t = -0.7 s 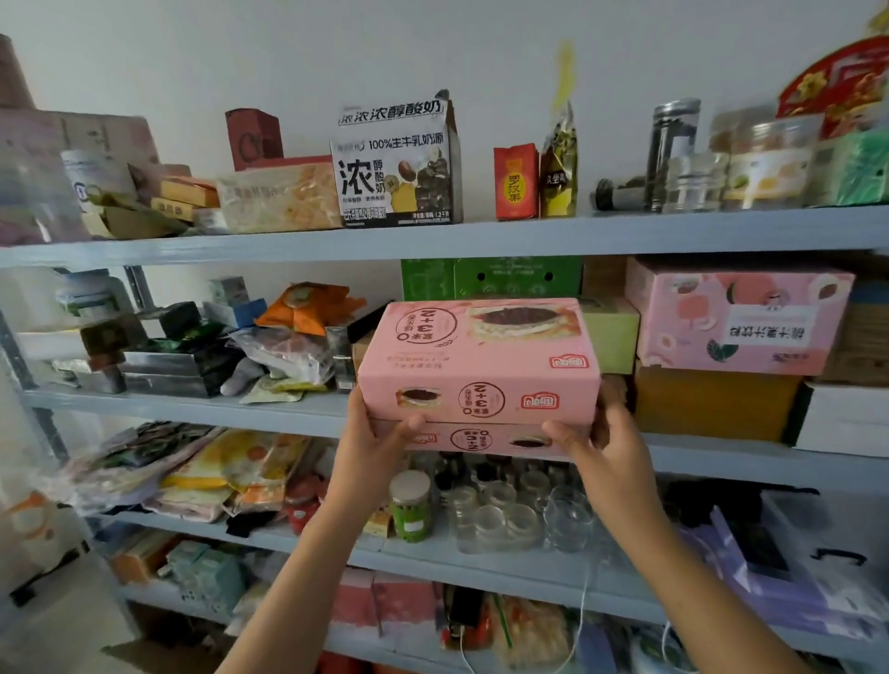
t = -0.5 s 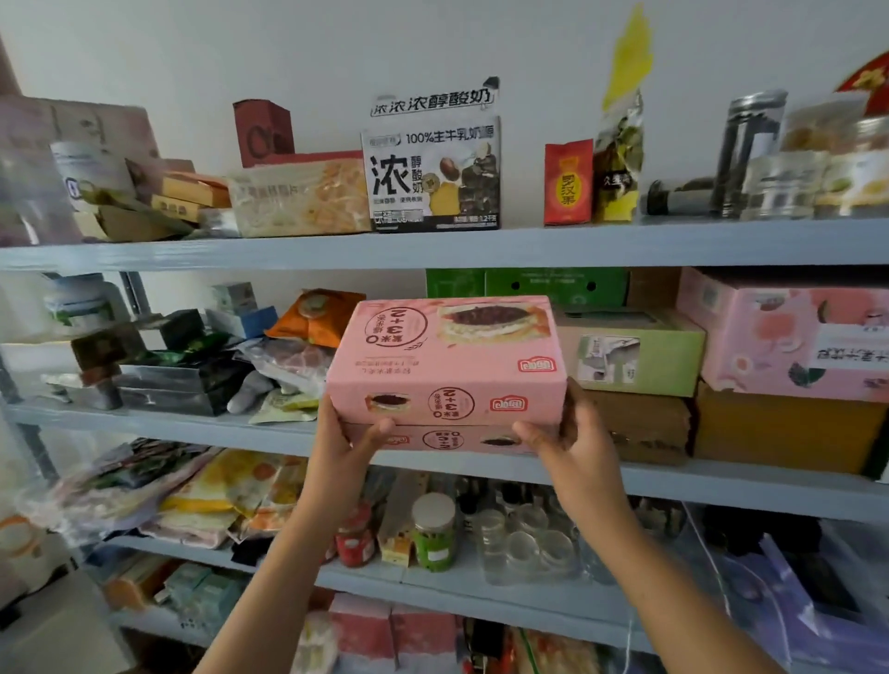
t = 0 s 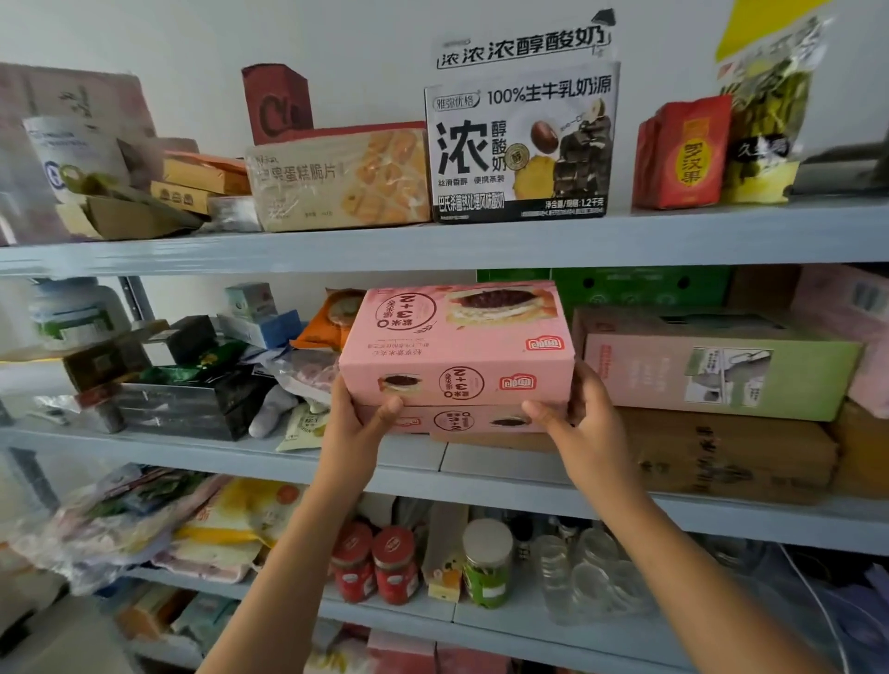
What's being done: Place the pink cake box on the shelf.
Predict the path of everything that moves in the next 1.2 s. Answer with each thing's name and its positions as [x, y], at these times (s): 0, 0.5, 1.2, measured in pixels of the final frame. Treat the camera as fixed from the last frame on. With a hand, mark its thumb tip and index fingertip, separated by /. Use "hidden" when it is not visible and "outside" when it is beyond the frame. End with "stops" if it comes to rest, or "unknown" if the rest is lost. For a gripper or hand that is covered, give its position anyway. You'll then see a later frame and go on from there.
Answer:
stack of two pink cake boxes: [457, 359] [492, 334] [494, 329]
left hand: [397, 398]/[372, 365] [428, 356]/[417, 331] [487, 359]/[485, 347]
right hand: [524, 402]/[556, 353] [547, 368]/[577, 328] [536, 370]/[539, 346]

